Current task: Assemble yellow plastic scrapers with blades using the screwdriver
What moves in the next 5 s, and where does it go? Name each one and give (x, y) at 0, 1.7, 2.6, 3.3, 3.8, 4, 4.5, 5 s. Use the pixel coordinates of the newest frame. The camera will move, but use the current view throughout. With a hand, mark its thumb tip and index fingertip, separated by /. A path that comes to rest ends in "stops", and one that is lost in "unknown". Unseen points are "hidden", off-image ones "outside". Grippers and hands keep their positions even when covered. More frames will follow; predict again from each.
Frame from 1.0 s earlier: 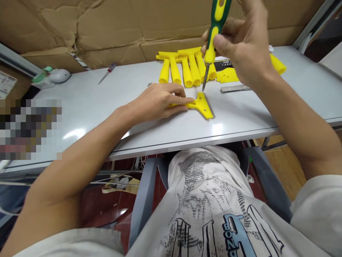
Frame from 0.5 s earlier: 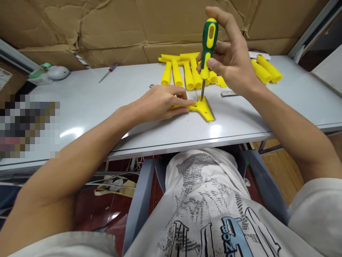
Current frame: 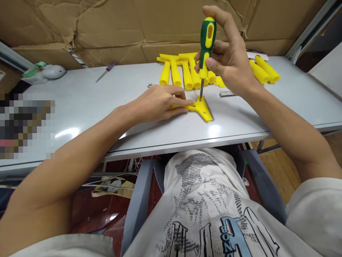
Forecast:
right hand: (209, 67)/(205, 11) (200, 70)/(197, 9) (205, 62)/(213, 19) (206, 63)/(207, 30) (193, 65)/(199, 17) (201, 67)/(205, 21) (210, 61)/(217, 20) (191, 76)/(192, 50)

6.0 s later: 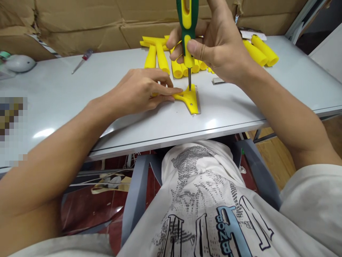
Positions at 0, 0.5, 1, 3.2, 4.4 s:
green and yellow screwdriver: (188, 39) (190, 38) (191, 38) (192, 86) (192, 86)
yellow scraper with fitted blade: (176, 96) (180, 101) (183, 102) (106, 30) (113, 23)
black and white card sleeve: hidden hidden hidden (228, 42) (198, 13)
left hand: (177, 99)/(183, 95) (183, 102)/(185, 100) (185, 104)/(183, 101) (124, 17)/(121, 28) outside
right hand: (205, 45)/outside (179, 25)/outside (179, 31)/outside (227, 56)/(219, 39) (202, 11)/(214, 29)

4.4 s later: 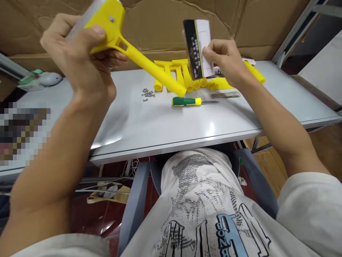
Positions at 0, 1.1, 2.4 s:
yellow scraper with fitted blade: (134, 54) (138, 45) (193, 96)
black and white card sleeve: (198, 49) (188, 49) (172, 73)
left hand: (82, 38)/(82, 30) (104, 46)/(85, 49) (164, 76)/(157, 85)
right hand: (201, 48)/(211, 59) (185, 55)/(198, 64) (169, 80)/(175, 58)

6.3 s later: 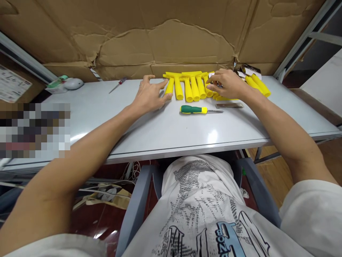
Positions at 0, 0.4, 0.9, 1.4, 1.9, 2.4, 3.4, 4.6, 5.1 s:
green and yellow screwdriver: (199, 110) (199, 110) (199, 110) (199, 110) (199, 110) (199, 110) (216, 95) (221, 110) (246, 87)
yellow plastic scraper handle: (170, 86) (169, 85) (159, 75) (147, 53) (180, 63) (174, 101) (178, 115) stops
left hand: (171, 95)/(169, 83) (171, 92)/(168, 88) (167, 82)/(160, 77) (157, 63)/(147, 55) (163, 73)/(157, 61) (188, 100)/(189, 82) (186, 122)/(192, 111) (186, 118)/(189, 114) (185, 117)/(188, 114)
right hand: (206, 87)/(205, 86) (206, 86)/(206, 88) (205, 86)/(206, 88) (204, 85)/(204, 88) (208, 59)/(212, 56) (187, 88)/(200, 83) (215, 100)/(204, 85) (223, 115)/(211, 104) (243, 87)/(239, 77)

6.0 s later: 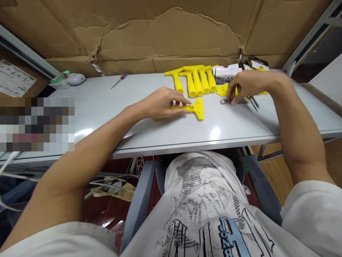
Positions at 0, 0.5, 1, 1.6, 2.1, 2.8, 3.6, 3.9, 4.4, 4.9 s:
yellow plastic scraper handle: (181, 109) (178, 110) (178, 110) (178, 110) (178, 110) (178, 110) (178, 105) (176, 101) (176, 102) (178, 104)
metal scraper blade: (233, 101) (222, 79) (194, 86) (196, 79) (195, 80) (191, 97) (204, 103) (202, 101) (200, 96) (203, 96)
left hand: (190, 113)/(192, 107) (191, 98)/(191, 94) (190, 88)/(181, 90) (187, 87)/(183, 86) (185, 85)/(177, 89) (191, 94)/(180, 96) (185, 110)/(189, 93) (191, 107)/(187, 91) (193, 109)/(188, 98) (190, 103)/(192, 98)
right hand: (225, 103)/(230, 99) (217, 87)/(220, 87) (198, 91)/(205, 90) (196, 79)/(209, 82) (193, 78)/(207, 79) (195, 102)/(197, 99) (198, 100)/(200, 86) (195, 94)/(204, 86) (196, 90)/(205, 88) (198, 85)/(202, 83)

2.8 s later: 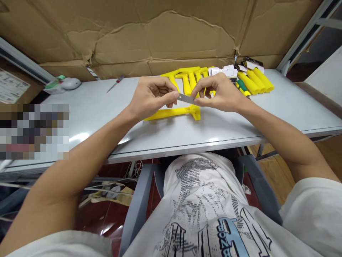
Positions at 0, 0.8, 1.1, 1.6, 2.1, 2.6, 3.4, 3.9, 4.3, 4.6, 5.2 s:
yellow plastic scraper handle: (174, 112) (174, 108) (172, 104) (172, 104) (174, 106) (178, 103) (173, 109) (170, 115) (177, 111) stops
metal scraper blade: (186, 99) (200, 105) (198, 102) (196, 97) (199, 97) (199, 98) (201, 100) (199, 107) (198, 106) (197, 106) (195, 104)
left hand: (186, 96)/(176, 98) (182, 112)/(185, 95) (188, 109)/(183, 93) (189, 111)/(185, 100) (186, 105)/(188, 99) (183, 106)/(198, 102) (172, 88)/(178, 77) (182, 100)/(185, 93) (186, 112)/(196, 110) (186, 111)/(196, 110) (184, 110)/(197, 109)
right hand: (191, 104)/(192, 101) (194, 102)/(196, 88) (190, 95)/(199, 88) (191, 92)/(200, 89) (193, 87)/(198, 84) (187, 89)/(197, 84) (198, 97)/(199, 80) (197, 102)/(199, 90) (192, 101)/(196, 91) (220, 80)/(220, 79) (229, 92)/(227, 89)

